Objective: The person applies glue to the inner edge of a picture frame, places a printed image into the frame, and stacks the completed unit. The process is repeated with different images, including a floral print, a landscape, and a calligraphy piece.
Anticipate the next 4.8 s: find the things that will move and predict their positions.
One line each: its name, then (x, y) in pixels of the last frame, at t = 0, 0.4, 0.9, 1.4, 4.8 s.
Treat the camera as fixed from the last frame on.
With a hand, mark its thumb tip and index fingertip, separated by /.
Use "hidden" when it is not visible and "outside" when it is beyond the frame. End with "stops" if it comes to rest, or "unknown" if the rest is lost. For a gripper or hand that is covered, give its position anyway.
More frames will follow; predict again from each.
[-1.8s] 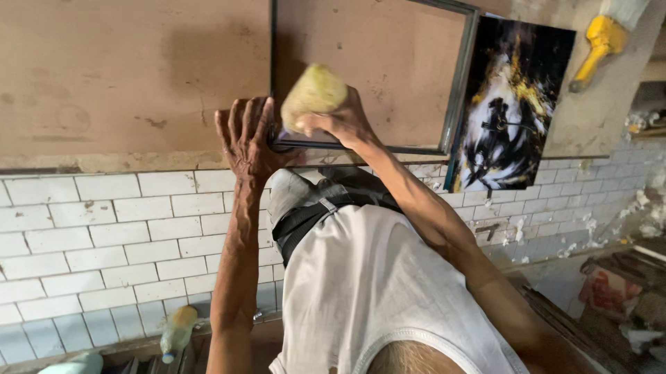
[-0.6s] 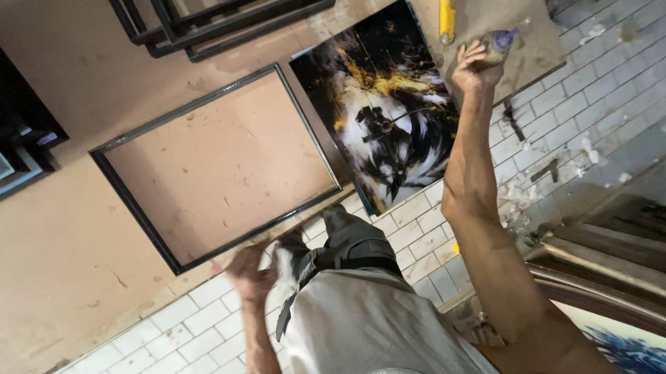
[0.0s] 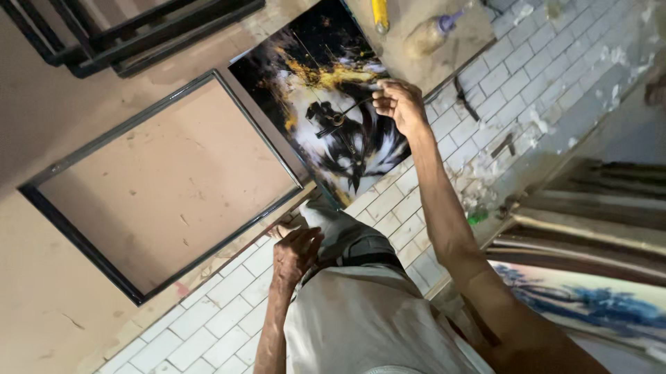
black, white and gold horse print: (325, 104) (328, 102) (323, 100) (320, 96) (256, 132)
left hand: (318, 236)/(318, 229) (330, 209)/(318, 203) (337, 205)/(320, 201) (339, 197)/(318, 196) (233, 191)/(240, 190)
right hand: (386, 74)/(378, 75) (320, 2)/outside (314, 3)/outside outside outside

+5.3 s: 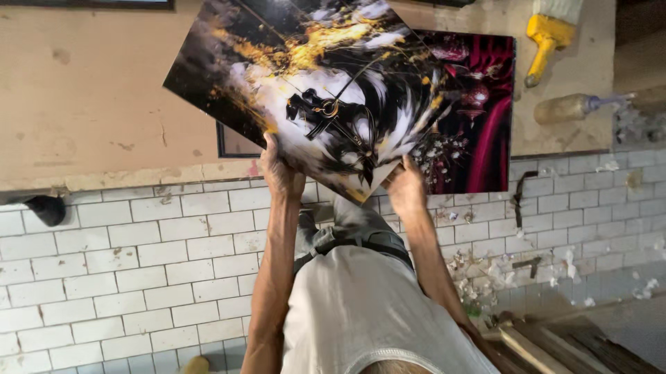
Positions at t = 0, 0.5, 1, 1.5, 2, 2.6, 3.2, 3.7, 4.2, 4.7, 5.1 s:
black, white and gold horse print: (312, 88) (331, 84) (342, 79) (349, 69) (359, 43) (351, 28) (311, 131) (304, 102) (304, 97) (303, 105) (301, 106)
left hand: (266, 137)/(280, 125) (215, 143)/(220, 138) (246, 152)/(251, 142) (264, 160)/(263, 156) (302, 167)/(304, 165) (309, 166)/(312, 161) (226, 154)/(208, 139) (232, 138)/(209, 123) (241, 139)/(212, 119) (235, 167)/(214, 150) (213, 173)/(212, 157)
right hand: (405, 157)/(395, 153) (431, 118)/(424, 118) (455, 59)/(449, 59) (431, 15)/(431, 8) outside outside (383, 155)/(400, 137) (374, 121)/(397, 97) (372, 114)/(401, 85) (379, 162)/(395, 151) (393, 170)/(400, 152)

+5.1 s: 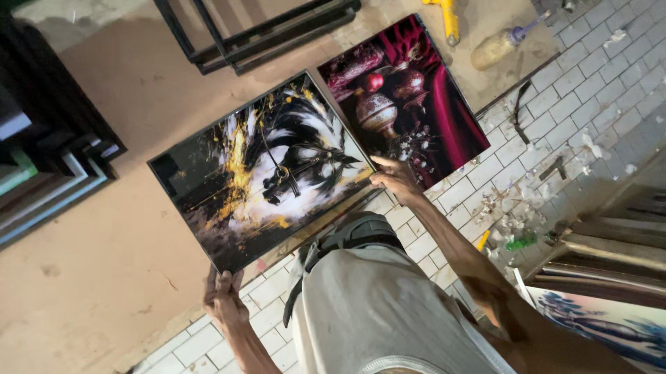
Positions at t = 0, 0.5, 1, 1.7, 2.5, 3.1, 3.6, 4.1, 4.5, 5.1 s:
black rectangular picture frame: (264, 173) (274, 167) (271, 166) (270, 168) (260, 208) (61, 141) outside outside outside hidden
black, white and gold horse print: (264, 173) (277, 165) (276, 162) (273, 165) (262, 206) (70, 137) outside outside outside hidden
black rectangular picture frame: (260, 19) (260, 19) (260, 19) (260, 19) (260, 19) (260, 19) (260, 19) (260, 19) (260, 19) outside
left hand: (226, 275)/(217, 261) (227, 269)/(229, 261) (239, 250)/(196, 243) (261, 256)/(212, 239) (228, 308)/(232, 304) outside outside outside (40, 214)/(24, 210) (290, 48)/(277, 37)
right hand: (374, 178)/(371, 158) (379, 165)/(372, 150) (345, 151)/(344, 120) (277, 128)/(267, 83) (310, 172)/(313, 143) (166, 116)/(160, 105) outside (8, 5)/outside (350, 128)/(344, 127) (507, 74)/(469, 56)

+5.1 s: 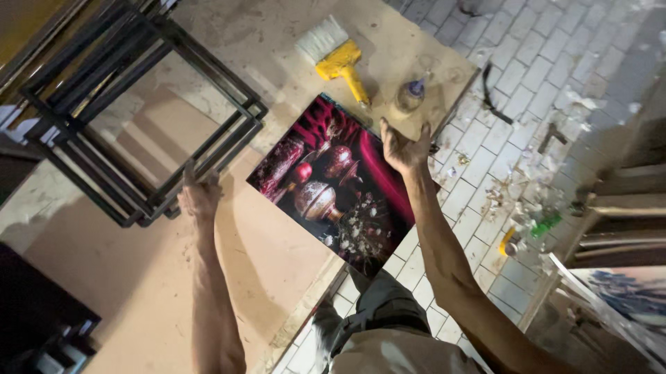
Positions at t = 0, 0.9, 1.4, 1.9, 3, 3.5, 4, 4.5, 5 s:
yellowish glue bottle with blue nozzle: (410, 97) (364, 154) (222, 301) (201, 358) (178, 372) (115, 344) (127, 354) (207, 244) (237, 219)
black rectangular picture frame: (144, 112) (210, 319) (197, 343) (207, 328) stops
left hand: (213, 163)/(198, 156) outside outside outside outside outside outside outside outside
right hand: (432, 111)/(387, 106) (371, 150)/(350, 143) (239, 309)/(210, 291) (209, 366)/(191, 343) outside/(168, 360) (121, 350)/(111, 335) (135, 359)/(105, 343) (210, 255)/(199, 228) (243, 224)/(222, 207)

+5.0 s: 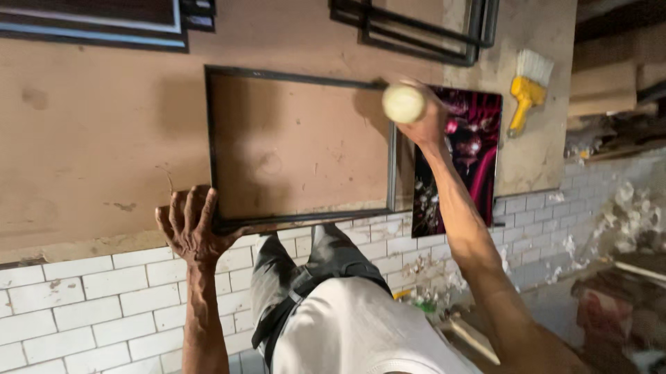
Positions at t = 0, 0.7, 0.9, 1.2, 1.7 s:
yellowish glue bottle with blue nozzle: (404, 103) (391, 248) (394, 220) (320, 181) (297, 188)
right hand: (390, 111)/(406, 83) (384, 255)/(389, 222) (387, 234)/(391, 205) (319, 204)/(315, 176) (292, 207)/(291, 184)

